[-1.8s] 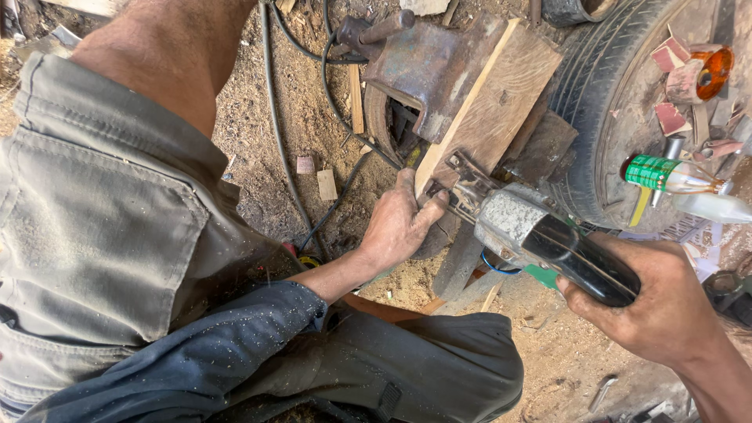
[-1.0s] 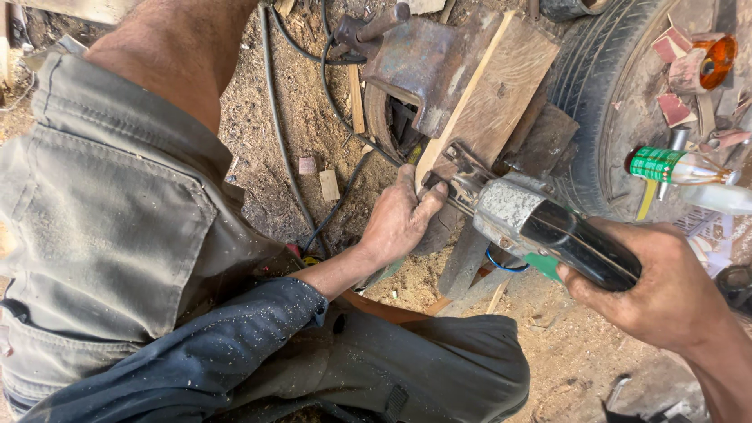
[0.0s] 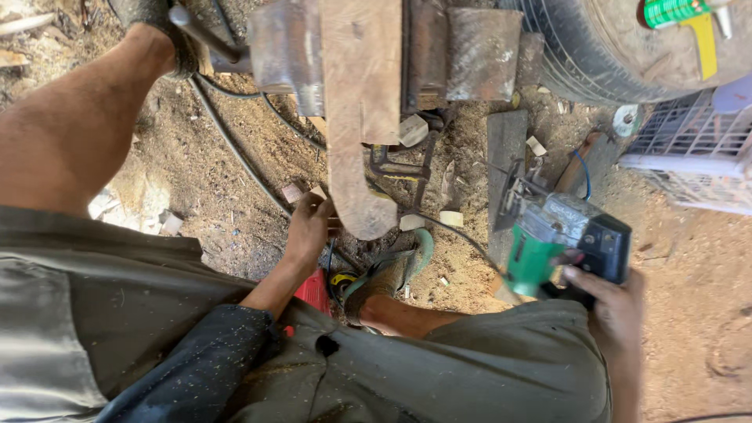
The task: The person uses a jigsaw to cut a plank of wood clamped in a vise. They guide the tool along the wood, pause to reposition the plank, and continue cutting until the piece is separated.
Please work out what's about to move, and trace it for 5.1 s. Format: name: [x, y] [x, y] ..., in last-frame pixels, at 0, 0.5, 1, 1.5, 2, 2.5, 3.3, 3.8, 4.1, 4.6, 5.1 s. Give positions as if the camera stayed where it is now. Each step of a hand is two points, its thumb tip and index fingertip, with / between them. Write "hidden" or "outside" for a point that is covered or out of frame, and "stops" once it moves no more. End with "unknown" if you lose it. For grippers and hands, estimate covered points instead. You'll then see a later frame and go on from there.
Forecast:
green and black jigsaw: [559, 241] [441, 232] [431, 226] [409, 233] stops
wooden plank with hooked end: [362, 88] [362, 88] [362, 88] [362, 88] [337, 38] [347, 46] [328, 48] [346, 50] [342, 46] [345, 63] [349, 58]
metal vise handle: [206, 35] [206, 35] [206, 35] [210, 34] [213, 32] [216, 32] outside outside outside outside outside
left hand: [326, 202]/[332, 203] [290, 188]/[303, 191] [183, 100]/[157, 88] outside outside outside outside/[178, 55] outside/[223, 28] outside [330, 121]/[318, 107] [353, 134]/[335, 94]
right hand: [564, 268]/[569, 251] [464, 248]/[464, 237] [492, 260]/[484, 253] [498, 176]/[488, 159] [307, 150]/[344, 160] [308, 160]/[346, 159] [298, 146]/[340, 145] [305, 147]/[344, 146] [305, 146]/[345, 147] [338, 128]/[338, 138] [392, 48]/[427, 26]

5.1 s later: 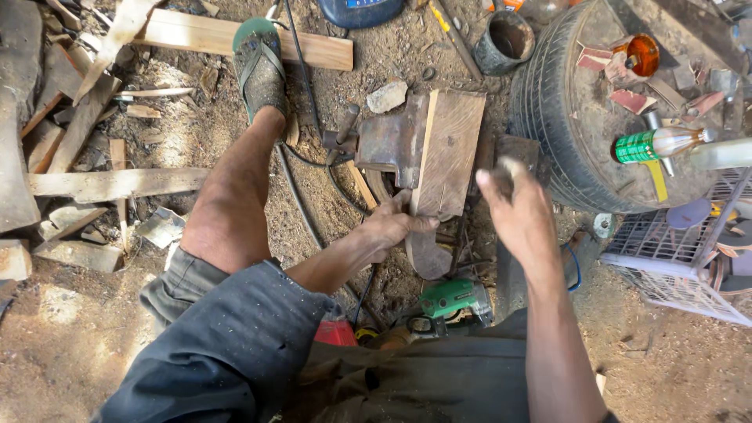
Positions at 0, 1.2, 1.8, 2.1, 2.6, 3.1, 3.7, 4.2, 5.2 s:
wooden plank with hooked end: [443, 176] [461, 231] [483, 214] [471, 213] [458, 205] [432, 181] [442, 184] [446, 171] [440, 169]
metal vise handle: [347, 125] [347, 125] [347, 125] [347, 125] [347, 125] [347, 125] [350, 113] [340, 129] [316, 173]
left hand: [438, 224]/[418, 194] [457, 278]/[451, 246] [427, 221]/[412, 208] [429, 238]/[419, 204] [393, 215]/[412, 206] [416, 186]/[448, 188] [366, 133]/[353, 123] [368, 69]/[355, 71] [344, 118]/[340, 126]
right hand: [481, 177]/[498, 165] [506, 144]/[496, 130] [599, 222]/[567, 179] [542, 239]/[556, 197] [577, 294]/[565, 198] [464, 261]/[494, 221] [449, 241]/[440, 228] [452, 226]/[438, 215] [462, 220]/[439, 214]

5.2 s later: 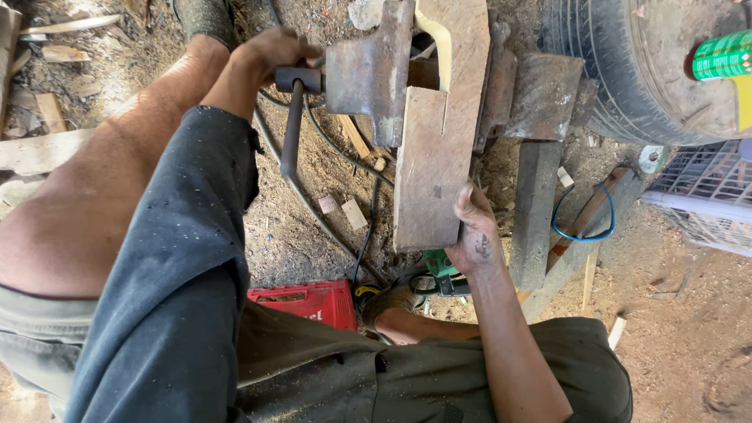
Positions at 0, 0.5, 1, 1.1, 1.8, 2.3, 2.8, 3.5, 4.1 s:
metal vise handle: [291, 123] [307, 61] [297, 86] [301, 86] [302, 106] [310, 86] [307, 39] [311, 85] [304, 61]
left hand: [316, 45]/[314, 58] outside/[320, 27] [321, 155]/[312, 158] [321, 148]/[312, 152] [326, 80]/[324, 93] [330, 167]/[314, 164] [327, 131]/[321, 126] outside outside
right hand: [470, 186]/[441, 175] [489, 201]/[430, 178] [487, 198]/[431, 173] [487, 197]/[431, 174] [489, 188]/[431, 171] [499, 182]/[431, 160] [490, 188]/[443, 169] [347, 125]/[324, 55] [348, 104]/[327, 60]

